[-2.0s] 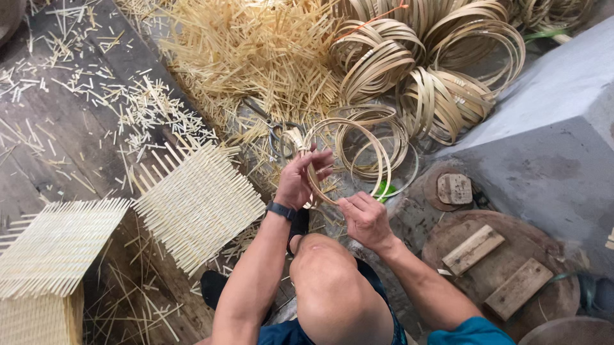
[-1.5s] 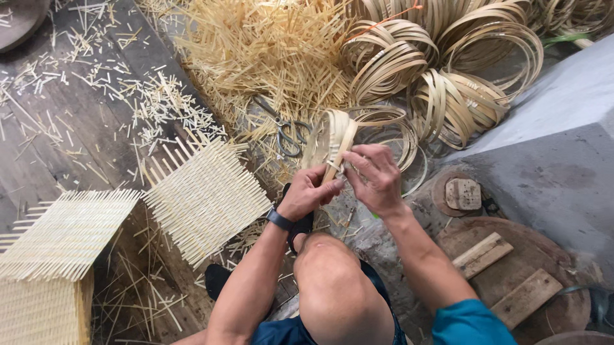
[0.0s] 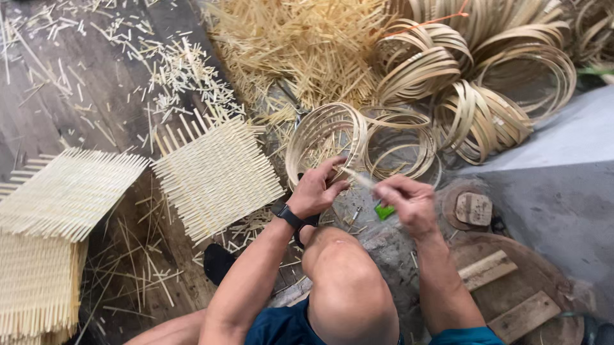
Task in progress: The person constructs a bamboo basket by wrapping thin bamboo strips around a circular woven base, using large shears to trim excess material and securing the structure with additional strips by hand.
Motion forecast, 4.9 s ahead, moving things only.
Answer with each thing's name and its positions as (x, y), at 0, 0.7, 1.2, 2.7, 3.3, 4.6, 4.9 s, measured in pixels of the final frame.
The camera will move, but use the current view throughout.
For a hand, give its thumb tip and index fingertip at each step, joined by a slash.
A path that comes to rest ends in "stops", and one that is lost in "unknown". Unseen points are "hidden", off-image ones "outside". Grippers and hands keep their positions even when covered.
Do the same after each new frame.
bundle of bamboo hoops: (326, 146) (332, 152) (413, 118) (393, 157) stops
thin bamboo hoop: hidden hidden hidden (250, 157) (221, 177) (233, 189) (233, 183)
left hand: (343, 187)/(344, 162) (314, 149)/(327, 146) (315, 171)/(322, 164) (191, 181)/(205, 174) (136, 194)/(169, 182) (179, 195)/(195, 202) (182, 200)/(196, 201)
right hand: (382, 189)/(377, 190) (342, 188)/(353, 141) (385, 170)/(382, 164) (291, 111)/(287, 122) (257, 122)/(257, 136) (268, 138)/(276, 160) (272, 141)/(270, 157)

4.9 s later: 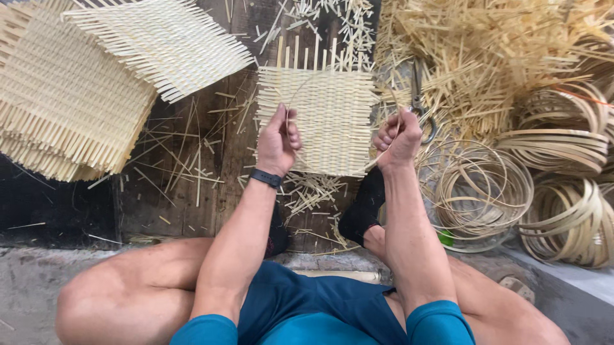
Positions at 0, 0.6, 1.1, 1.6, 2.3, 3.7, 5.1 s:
thin bamboo hoop: (341, 123) (319, 115) (317, 122) (319, 123) (316, 130) (316, 134) (349, 97)
woven bamboo mat: (317, 121) (317, 121) (317, 121) (317, 121) (317, 121) (318, 120) (358, 95)
left hand: (281, 106)/(292, 114) (268, 109)/(273, 108) (277, 122)/(271, 115) (278, 121)/(271, 115) (280, 126)/(272, 123) (322, 94)/(310, 100) (335, 115)/(344, 96)
right hand: (407, 107)/(394, 121) (360, 118)/(363, 111) (358, 122)/(362, 114) (361, 122)/(367, 116) (358, 126)/(361, 119) (346, 76)/(340, 92) (510, 122)/(517, 122)

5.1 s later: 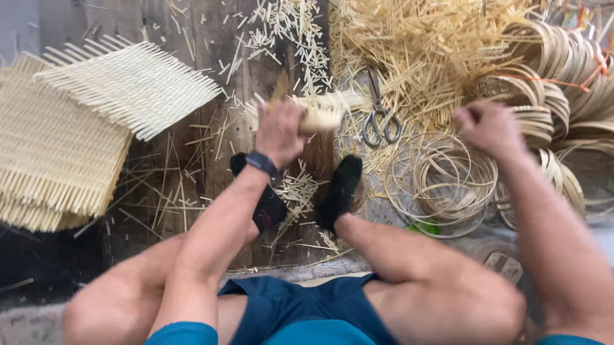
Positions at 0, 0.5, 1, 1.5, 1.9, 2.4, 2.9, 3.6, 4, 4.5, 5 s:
thin bamboo hoop: (307, 115) (273, 145) (282, 144) (285, 154) (289, 155) stops
woven bamboo mat: (307, 113) (276, 143) (284, 141) (288, 153) (290, 155) (293, 157) (290, 158) (287, 150) (291, 150) stops
round wooden mold with handle: (288, 103) (273, 148) (282, 151) (287, 159) stops
large metal shears: (379, 113) (370, 126) (354, 146) (343, 161) (336, 152) (333, 148) (331, 147) (338, 143) (332, 145) (332, 157) (330, 144)
left hand: (298, 133)/(302, 115) (287, 159)/(258, 130) (297, 162)/(271, 123) (312, 163)/(280, 129) (310, 167)/(291, 130) (305, 181)/(307, 141) (295, 186)/(316, 146) (310, 160)/(291, 128) (307, 173)/(306, 136) (312, 168)/(288, 130) (308, 181)/(305, 135)
right hand: (455, 115)/(463, 114) (368, 150)/(382, 138) (347, 179)/(346, 170) (341, 169)/(359, 162) (341, 155)/(357, 148) (339, 152)/(354, 144) (339, 145)/(350, 140) (346, 149)/(358, 138) (348, 143)/(354, 139) (349, 146)/(349, 139) (351, 143)/(355, 143)

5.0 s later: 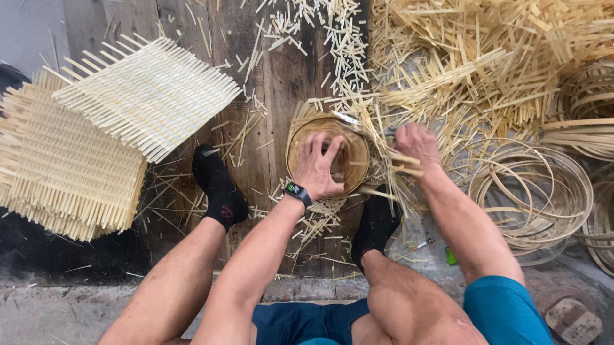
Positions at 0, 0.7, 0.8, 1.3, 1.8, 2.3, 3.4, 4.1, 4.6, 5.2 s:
thin bamboo hoop: (327, 156) (325, 154) (324, 153) (325, 159) (315, 145) (319, 158) (327, 174) (327, 160) (325, 151) (321, 170)
woven bamboo mat: (329, 155) (327, 154) (326, 153) (326, 159) (315, 145) (319, 158) (327, 174) (327, 160) (325, 151) (321, 170)
round wooden mold with handle: (327, 157) (325, 155) (324, 154) (325, 160) (316, 145) (319, 157) (326, 175) (326, 159) (324, 151) (320, 171)
large metal shears: (376, 137) (378, 137) (374, 137) (379, 136) (470, 171) (474, 110) (427, 131) stops
left hand: (345, 186)/(343, 135) (352, 167)/(346, 139) (345, 172)/(344, 148) (333, 188)/(345, 167) (331, 154)/(316, 115) (331, 165)/(312, 132) (305, 126)/(303, 127) (290, 169)/(299, 170) (305, 180)/(308, 176) (277, 150)/(290, 151)
right hand: (403, 137)/(409, 136) (385, 143)/(400, 126) (386, 140)/(396, 120) (400, 136)/(407, 132) (463, 187)/(477, 199) (467, 117)/(502, 126) (368, 168)/(376, 163) (363, 179)/(361, 173) (352, 175)/(353, 180) (310, 199)/(310, 156)

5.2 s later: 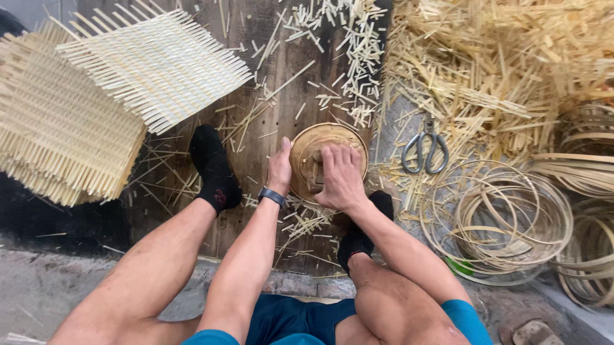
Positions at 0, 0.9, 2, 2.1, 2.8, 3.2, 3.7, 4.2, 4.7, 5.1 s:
thin bamboo hoop: (327, 164) (298, 72) hidden hidden hidden hidden hidden hidden hidden hidden
woven bamboo mat: (327, 164) (298, 72) hidden hidden hidden hidden hidden hidden hidden hidden
round wooden mold with handle: (327, 165) (368, 165) (305, 175) hidden hidden hidden hidden hidden hidden hidden
woven bamboo mat: (159, 70) (159, 70) (314, 105) (332, 133) (324, 137) (318, 130) (326, 140) stops
thin bamboo hoop: hidden hidden hidden hidden hidden hidden (480, 154) (385, 102) (373, 252) (369, 255)
left hand: (286, 138)/(296, 142) (269, 107)/(277, 102) (286, 149)/(279, 132) (313, 177)/(307, 165) (284, 146)/(273, 133) (284, 138)/(258, 118) (334, 128)/(330, 109) (313, 107)/(327, 114) (384, 130)/(364, 186) (342, 142)/(343, 186)
right hand: (314, 191)/(322, 148) (363, 187)/(404, 139) (399, 143)/(389, 141) (382, 148)/(382, 143) (367, 154)/(379, 143) (512, 180)/(532, 180) (555, 163)/(559, 168) (388, 183)/(411, 159) (368, 197)/(367, 187) (352, 196)/(352, 197)

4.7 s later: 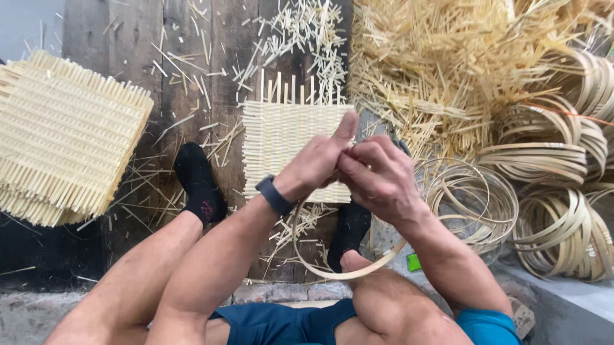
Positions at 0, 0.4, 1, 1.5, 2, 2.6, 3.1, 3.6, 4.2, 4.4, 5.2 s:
thin bamboo hoop: (349, 218) (346, 227) (327, 171) (319, 173) (320, 179) (303, 146) (302, 160) (303, 157) (303, 159) (303, 160) (305, 164)
left hand: (345, 119)/(334, 170) (314, 133)/(317, 176) (260, 123)/(273, 142) (270, 127)/(269, 148) (275, 130)/(281, 152) (241, 138)/(252, 140) (263, 159)/(259, 151) (265, 155)/(258, 150) (265, 155)/(260, 152) (265, 155)/(262, 152) (296, 120)/(297, 121)
right hand: (339, 172)/(338, 159) (326, 176)/(326, 175) (400, 114)/(377, 125) (375, 132)/(360, 154) (369, 142)/(362, 164) (351, 147)/(358, 138) (342, 158)/(347, 151) (342, 157)/(346, 152) (343, 157)/(348, 152) (340, 156)/(346, 151) (280, 193)/(276, 174)

